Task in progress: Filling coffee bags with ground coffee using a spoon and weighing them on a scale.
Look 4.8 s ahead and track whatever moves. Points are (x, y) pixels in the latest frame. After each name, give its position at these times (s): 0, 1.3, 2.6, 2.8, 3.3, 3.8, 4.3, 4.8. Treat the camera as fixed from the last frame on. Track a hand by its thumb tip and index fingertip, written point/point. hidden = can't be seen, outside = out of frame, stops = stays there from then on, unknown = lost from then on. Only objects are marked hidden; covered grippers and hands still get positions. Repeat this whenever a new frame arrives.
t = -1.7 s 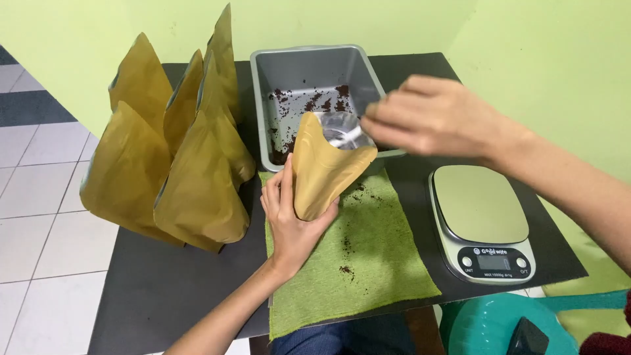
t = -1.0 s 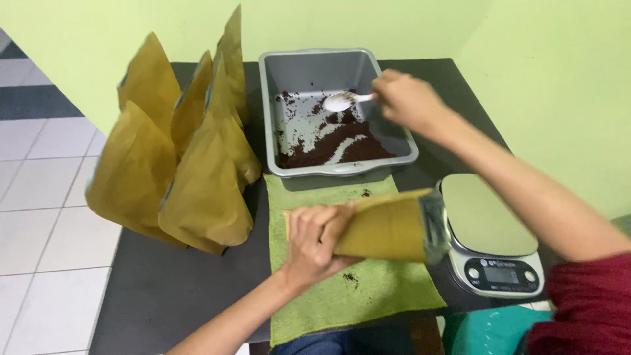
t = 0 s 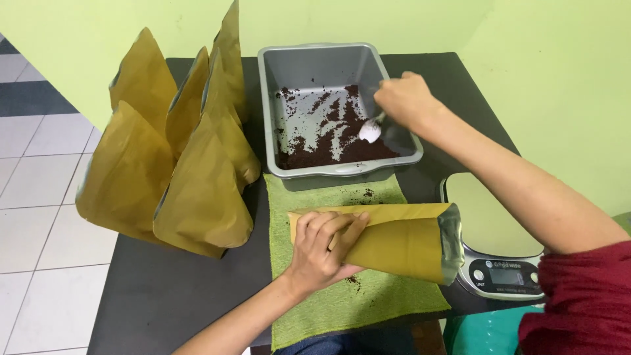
kraft paper coffee pouch: (386, 242) (378, 221) (330, 179) (328, 177) (327, 177) (374, 232) (374, 221) (387, 256)
white plastic spoon: (378, 121) (342, 146) (385, 122) (350, 138) (381, 98) (331, 96) (345, 94) (375, 130)
left hand: (373, 264)/(362, 215) (365, 250)/(352, 206) (340, 210)/(293, 169) (339, 209)/(292, 168) (337, 210)/(290, 169) (367, 253)/(336, 210) (364, 248)/(338, 204) (371, 264)/(369, 236)
right hand: (397, 100)/(394, 110) (351, 138)/(351, 146) (410, 100)/(418, 121) (391, 116)/(381, 122) (444, 66)/(422, 73) (342, 93)/(349, 99) (372, 90)/(361, 85) (385, 105)/(384, 110)

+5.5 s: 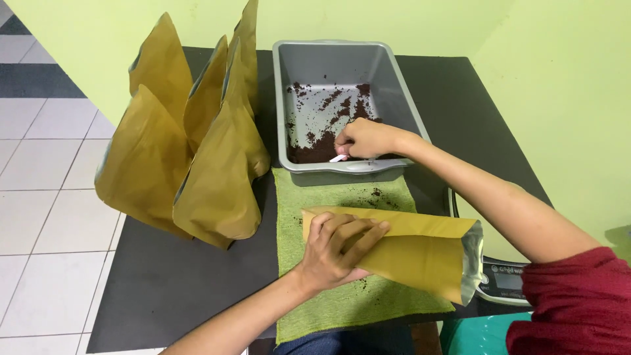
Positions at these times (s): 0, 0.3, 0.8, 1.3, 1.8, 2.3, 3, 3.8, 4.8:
kraft paper coffee pouch: (400, 250) (401, 249) (385, 205) (359, 182) (356, 179) (356, 179) (373, 192) (400, 250) (398, 241)
white plastic spoon: (338, 158) (338, 156) (369, 126) (435, 85) (436, 123) (382, 144) (414, 68) (367, 93) (341, 159)
left hand: (386, 264)/(384, 230) (386, 266)/(383, 228) (374, 243)/(353, 189) (363, 213)/(321, 169) (361, 212)/(319, 168) (363, 211)/(317, 166) (371, 229)/(327, 183) (383, 271)/(378, 224) (384, 263)/(375, 216)
right hand: (336, 153)/(342, 158) (340, 149)/(344, 156) (378, 119)/(380, 126) (463, 69)/(466, 91) (465, 102)/(475, 124) (430, 126)/(411, 128) (461, 71)/(448, 66) (383, 82)/(378, 77) (336, 156)/(342, 159)

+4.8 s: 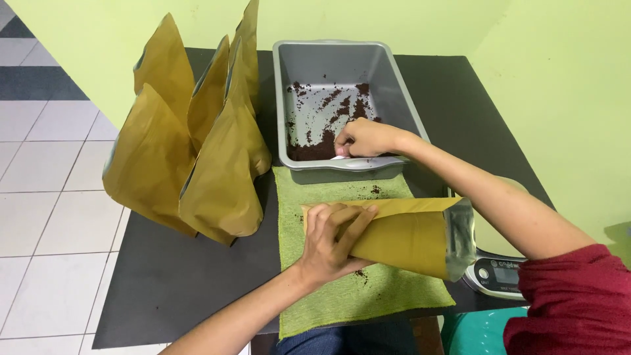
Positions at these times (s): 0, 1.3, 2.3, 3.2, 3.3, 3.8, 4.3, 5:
kraft paper coffee pouch: (396, 237) (361, 180) (358, 179) (393, 236) (395, 236) (392, 234) (391, 218) (362, 182)
white plastic spoon: (339, 157) (426, 90) (421, 104) (364, 117) (354, 132) (334, 157) (334, 143) (431, 91)
left hand: (383, 259)/(374, 212) (365, 212)/(325, 168) (362, 212)/(321, 166) (378, 259)/(368, 212) (379, 258)/(370, 213) (379, 258)/(367, 210) (377, 242)/(358, 196) (365, 217)/(326, 170)
right hand: (334, 155)/(340, 158) (457, 77)/(460, 98) (496, 89)/(472, 94) (389, 109)/(384, 110) (381, 130)/(377, 126) (334, 153)/(339, 158) (351, 132)/(348, 142) (466, 77)/(470, 98)

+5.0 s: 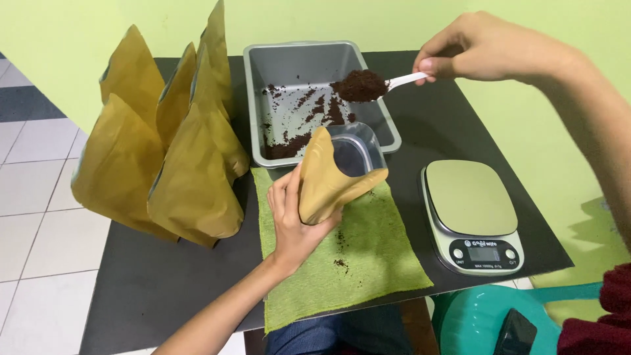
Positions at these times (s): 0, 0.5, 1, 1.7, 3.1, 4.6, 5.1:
kraft paper coffee pouch: (335, 175) (333, 175) (332, 175) (327, 169) (383, 180) (529, 153) (529, 153)
white plastic spoon: (391, 83) (367, 145) (363, 156) (373, 144) hidden (374, 144) (374, 144)
left hand: (342, 209)/(299, 166) (340, 206)/(296, 165) (340, 209)/(293, 164) (337, 205)/(287, 153) (375, 229)/(356, 183) (323, 185)/(329, 188) (323, 182)/(328, 187)
right hand: (421, 67)/(427, 87) (419, 137)/(392, 134) (413, 135)/(392, 141) (373, 145)/(365, 137) (398, 210)/(404, 233) (398, 235)/(385, 232) (396, 236)/(383, 231)

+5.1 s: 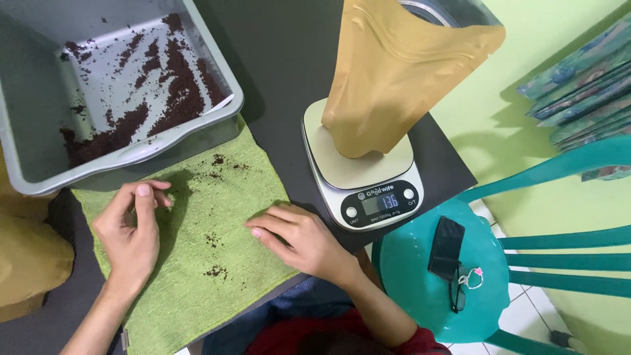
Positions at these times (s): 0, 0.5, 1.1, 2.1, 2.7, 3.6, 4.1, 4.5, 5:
kraft paper coffee pouch: (399, 77) (392, 69) (301, 95) (155, 208) (151, 171) (162, 177) (153, 169) (141, 166) (120, 162)
white plastic spoon: (221, 104) (221, 104) (221, 104) (199, 107) (199, 38) (194, 114) (192, 148) (189, 114) (207, 23)
left hand: (147, 187)/(165, 187) (149, 193)/(168, 194) (210, 283)/(119, 197) (166, 225)/(61, 210) (164, 216)/(62, 191) (179, 221)/(78, 186) (173, 220)/(67, 184) (164, 213)/(50, 186) (155, 211)/(34, 187)
right hand: (256, 233)/(245, 227) (394, 127)/(424, 100) (316, 160)/(312, 168) (189, 119)/(193, 109) (193, 23)/(220, 38) (122, 180)/(154, 195) (139, 142)/(172, 164) (152, 91)/(195, 122) outside/(210, 2)

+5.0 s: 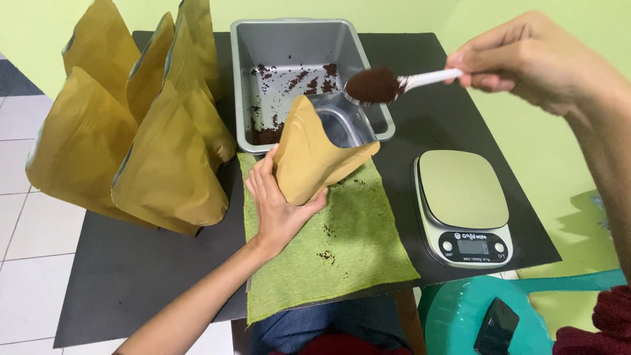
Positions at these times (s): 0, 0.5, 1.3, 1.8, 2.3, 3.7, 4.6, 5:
kraft paper coffee pouch: (318, 150) (305, 150) (351, 180) (378, 183) (545, 144) (536, 155) (526, 140) (288, 209)
white plastic spoon: (412, 81) (368, 118) (364, 124) stops
left hand: (326, 190)/(274, 148) (323, 193)/(265, 149) (340, 203)/(319, 156) (280, 170)/(300, 156) (305, 175)/(312, 164) (311, 176)/(311, 166) (347, 218)/(324, 166) (348, 239)/(279, 169)
right hand: (460, 70)/(447, 73) (392, 115)/(389, 115) (378, 234)/(377, 190) (395, 207)/(395, 220) (539, 185)/(525, 199) (399, 252)/(402, 269) (525, 194)/(534, 198) (355, 235)/(329, 225)

